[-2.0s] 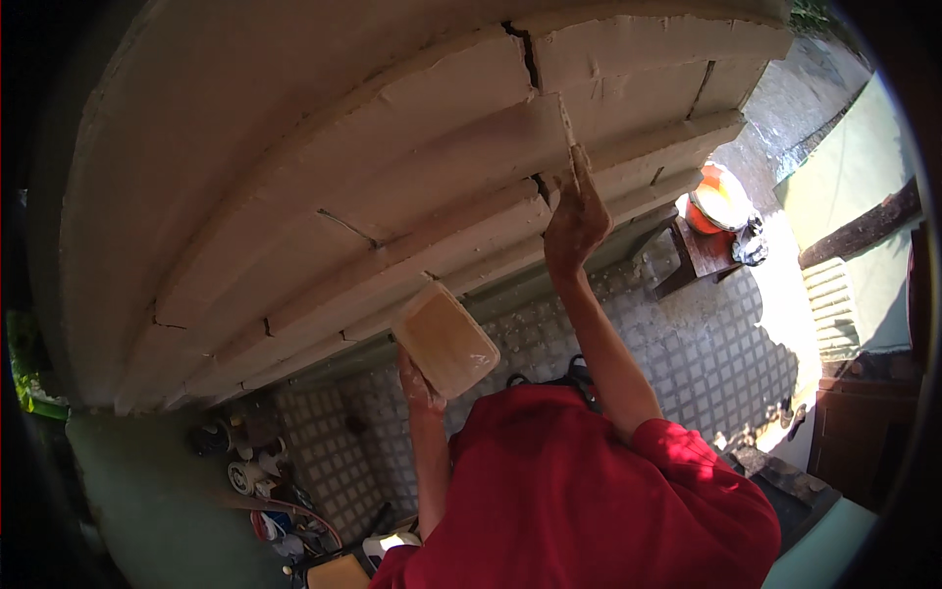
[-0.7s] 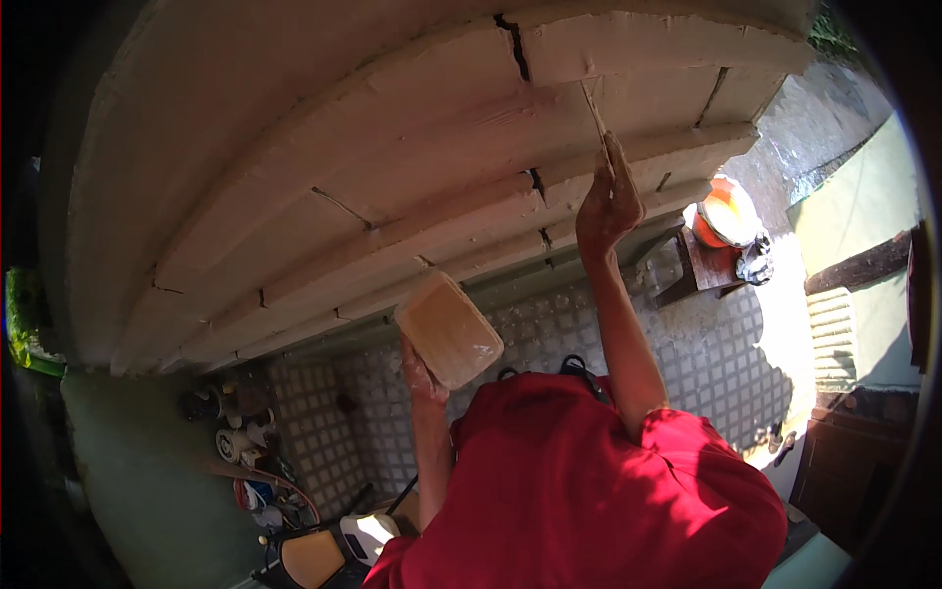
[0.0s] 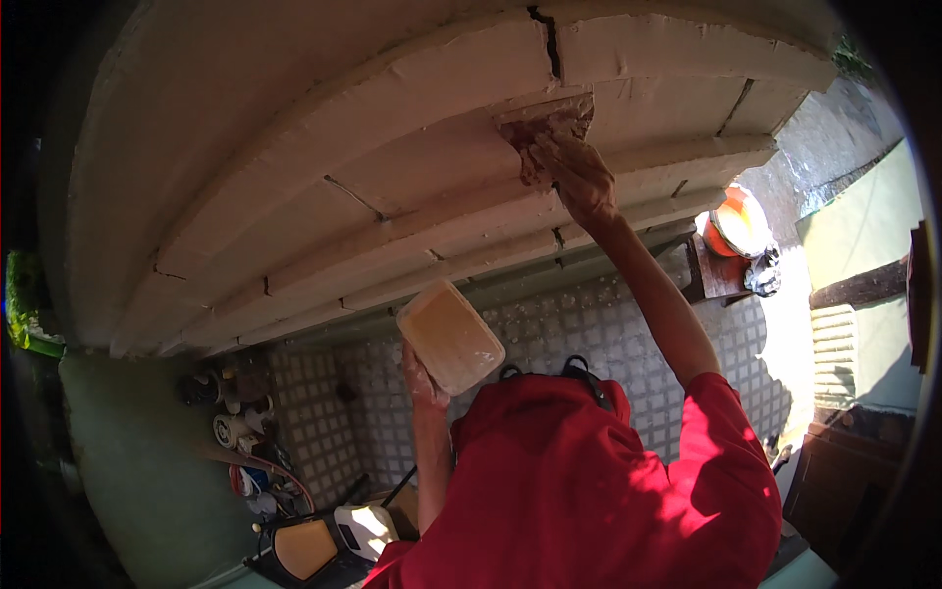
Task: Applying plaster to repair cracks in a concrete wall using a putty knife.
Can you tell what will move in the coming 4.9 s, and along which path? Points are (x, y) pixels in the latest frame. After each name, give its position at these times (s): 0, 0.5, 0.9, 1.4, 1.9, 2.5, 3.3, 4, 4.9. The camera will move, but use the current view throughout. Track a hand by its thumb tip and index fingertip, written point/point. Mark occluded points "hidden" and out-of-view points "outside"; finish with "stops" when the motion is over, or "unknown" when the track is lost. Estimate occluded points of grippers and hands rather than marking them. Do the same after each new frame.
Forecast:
rectangular plastic plaster tub: (450, 337) (459, 330) (455, 337) (437, 345) (441, 345) (427, 353) (425, 363) (419, 368) (405, 363)
wide plaster-coated putty knife: (546, 130) (551, 130) (635, 131) (568, 150) (512, 161) (565, 136) (522, 139) (415, 166) (383, 203)
left hand: (405, 335)/(422, 317) (411, 329)/(430, 312) (408, 336)/(427, 317) (393, 345)/(411, 324) (395, 342)/(413, 323) (384, 351)/(402, 330) (380, 364)/(398, 344) (374, 365)/(394, 345) (363, 359)/(384, 342)
right hand: (563, 165)/(537, 148) (569, 172)/(545, 153) (622, 162)/(629, 139) (571, 185)/(570, 157) (539, 191)/(528, 161) (566, 175)/(557, 140) (520, 179)/(513, 145) (422, 209)/(398, 172) (414, 227)/(390, 203)

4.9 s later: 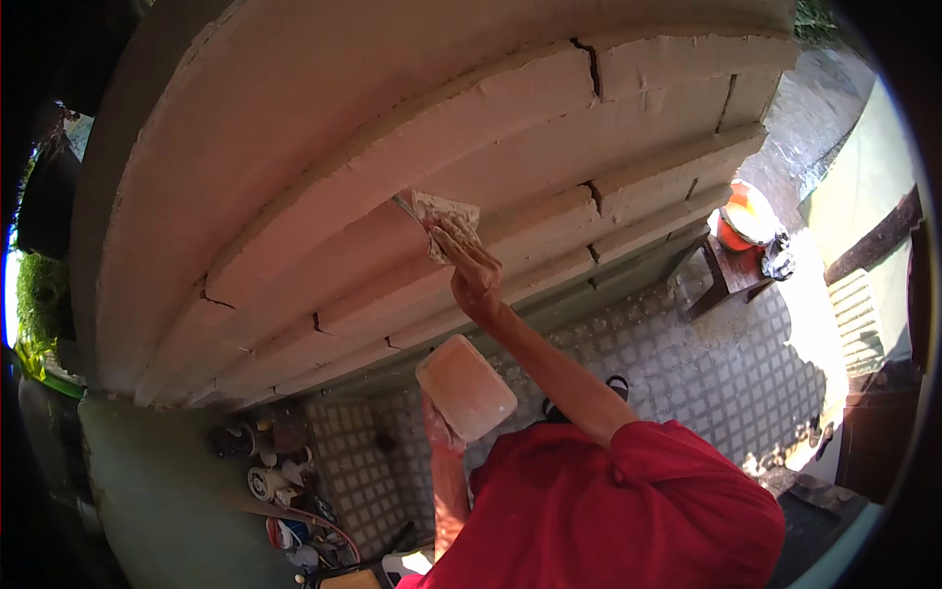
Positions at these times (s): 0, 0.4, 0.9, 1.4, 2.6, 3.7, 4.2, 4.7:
rectangular plastic plaster tub: (465, 387) (465, 387) (484, 375) (604, 314) (675, 263) (631, 288) (620, 298) (613, 311)
wide plaster-coated putty knife: (445, 224) (590, 165) (540, 266) (638, 280) (707, 215) (655, 138) (602, 132) (640, 114)
left hand: (423, 387)/(441, 370) (420, 389)/(438, 370) (444, 367)/(465, 351) (557, 303)/(582, 293) (639, 245)/(649, 243) (591, 285)/(600, 275) (581, 297)/(592, 281) (574, 310)/(585, 293)
right hand: (474, 246)/(453, 222) (576, 198)/(575, 176) (553, 279)/(550, 261) (644, 284)/(643, 274) (720, 215)/(710, 206) (655, 162)/(656, 137) (605, 163)/(602, 133) (631, 131)/(633, 102)

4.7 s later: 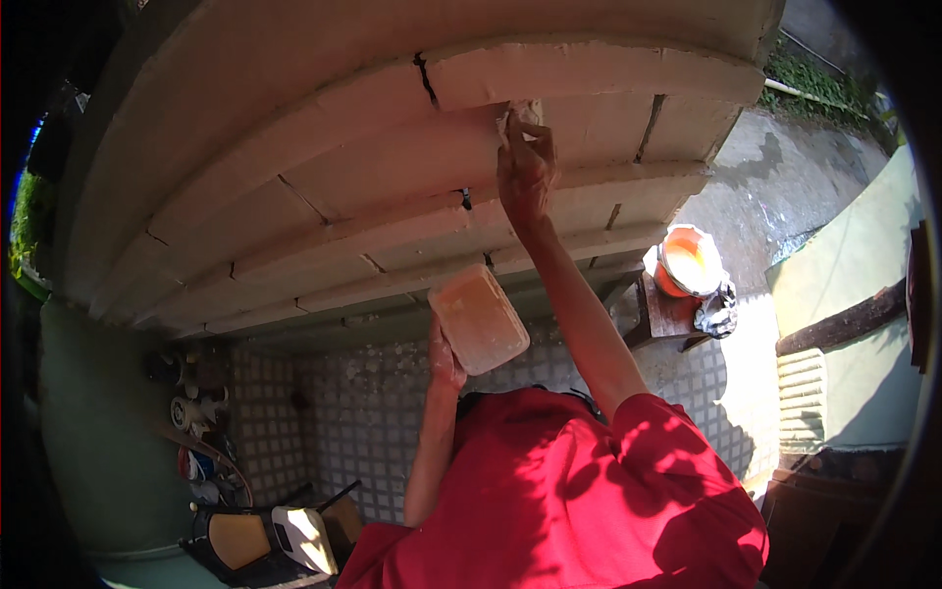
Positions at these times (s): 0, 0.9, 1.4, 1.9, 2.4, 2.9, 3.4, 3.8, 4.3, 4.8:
rectangular plastic plaster tub: (478, 320) (470, 354) (484, 376) (506, 382) (493, 379) (488, 376) (484, 372) (477, 373) (468, 368) (478, 374)
wide plaster-coated putty knife: (523, 127) (515, 147) (533, 126) (571, 115) (548, 127) (583, 136) (652, 141) (608, 123) (507, 146) (625, 140)
left hand: (434, 309)/(456, 296) (423, 341)/(452, 330) (438, 361)/(466, 349) (457, 372)/(481, 358) (446, 372)/(469, 355) unknown
right hand: (512, 144)/(513, 113) (520, 172)/(520, 141) (533, 154)/(531, 125) (555, 144)/(557, 116) (567, 134)/(572, 132) (597, 151)/(598, 154) (632, 156)/(643, 143) (578, 140)/(591, 122) (496, 179)/(492, 157) (606, 175)/(619, 148)

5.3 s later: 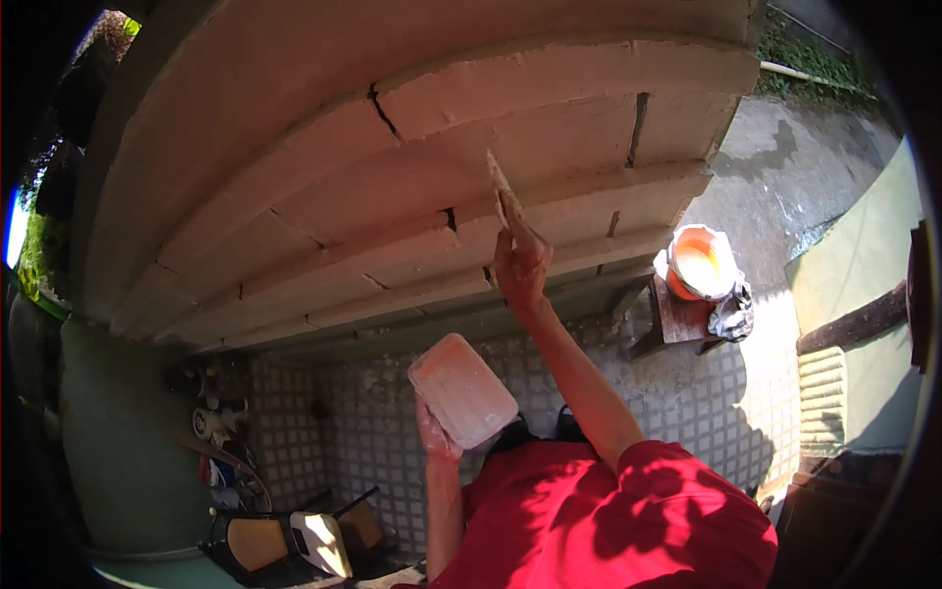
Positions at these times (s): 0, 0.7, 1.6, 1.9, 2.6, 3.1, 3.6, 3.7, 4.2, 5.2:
rectangular plastic plaster tub: (462, 390) (459, 382) (467, 376) (462, 377) (470, 375) (476, 373) (462, 380) hidden hidden (431, 372)
wide plaster-coated putty knife: (506, 197) (512, 172) (549, 152) (569, 172) (597, 131) (581, 143) (535, 160) (535, 187) (505, 200) (503, 165)
right hand: (514, 225)/(514, 188) (522, 206)/(521, 172) (566, 187)/(541, 158) (591, 199)/(565, 172) (612, 166)/(588, 141) (598, 182)/(574, 155) (556, 193)/(524, 169) (556, 214)/(527, 193) (516, 224)/(491, 202) (506, 209)/(492, 169)

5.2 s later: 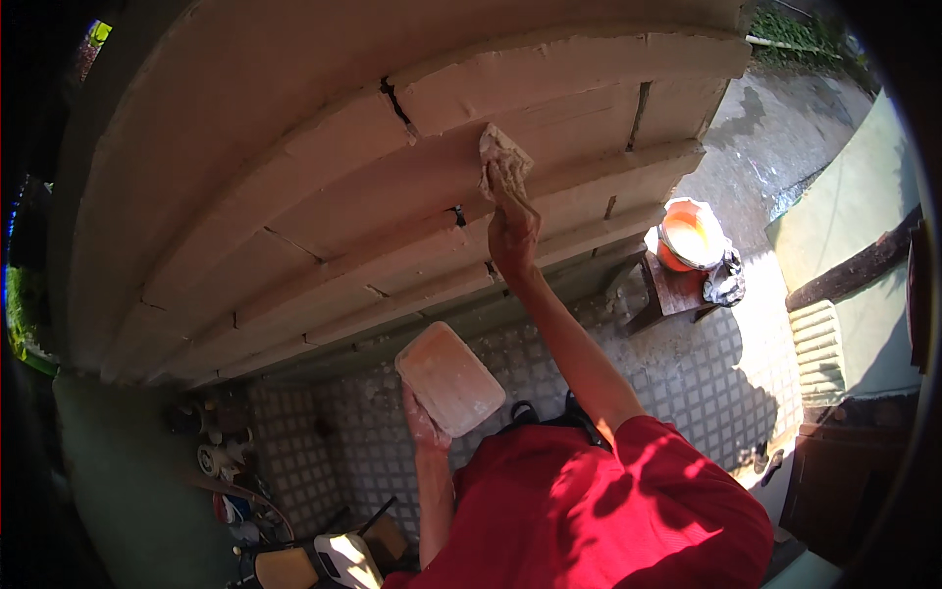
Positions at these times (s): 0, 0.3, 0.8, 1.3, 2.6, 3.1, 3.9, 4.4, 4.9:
rectangular plastic plaster tub: (450, 378) (444, 380) (446, 376) (448, 371) (431, 385) (428, 377) (442, 373) (455, 368) (484, 355)
wide plaster-coated putty knife: (503, 161) (595, 142) (558, 151) (472, 171) (490, 151) (632, 130) (553, 131) (622, 131) (523, 186)
right hand: (509, 204)/(494, 166) (578, 175)/(585, 146) (567, 182)/(570, 149) (485, 208)/(470, 171) (492, 189)/(482, 156) (613, 154)/(619, 127) (535, 164)/(540, 133) (603, 165)/(605, 140) (543, 206)/(523, 179)

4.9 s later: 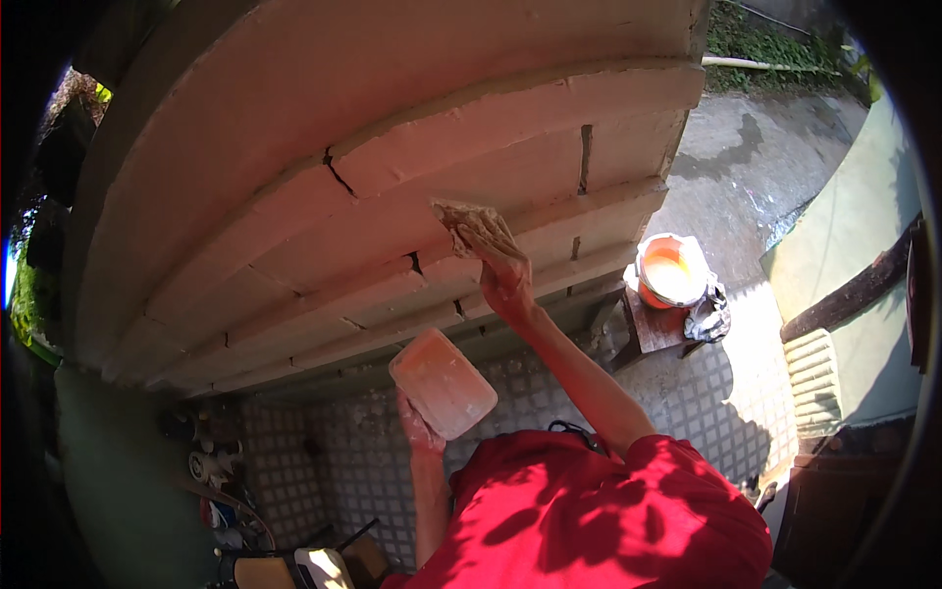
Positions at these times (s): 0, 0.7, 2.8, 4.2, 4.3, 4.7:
rectangular plastic plaster tub: (443, 384) (441, 405) hidden (428, 406) (425, 408) (407, 414)
wide plaster-coated putty knife: (474, 230) (591, 169) (573, 197) (579, 170) (539, 174) (547, 179)
left hand: (399, 383)/(417, 362) (395, 414)/(412, 391) unknown
right hand: (495, 249)/(472, 224) (576, 206)/(570, 179) (579, 211)/(583, 191) (566, 196)/(568, 159) (534, 211)/(534, 162) (539, 215)/(539, 175)

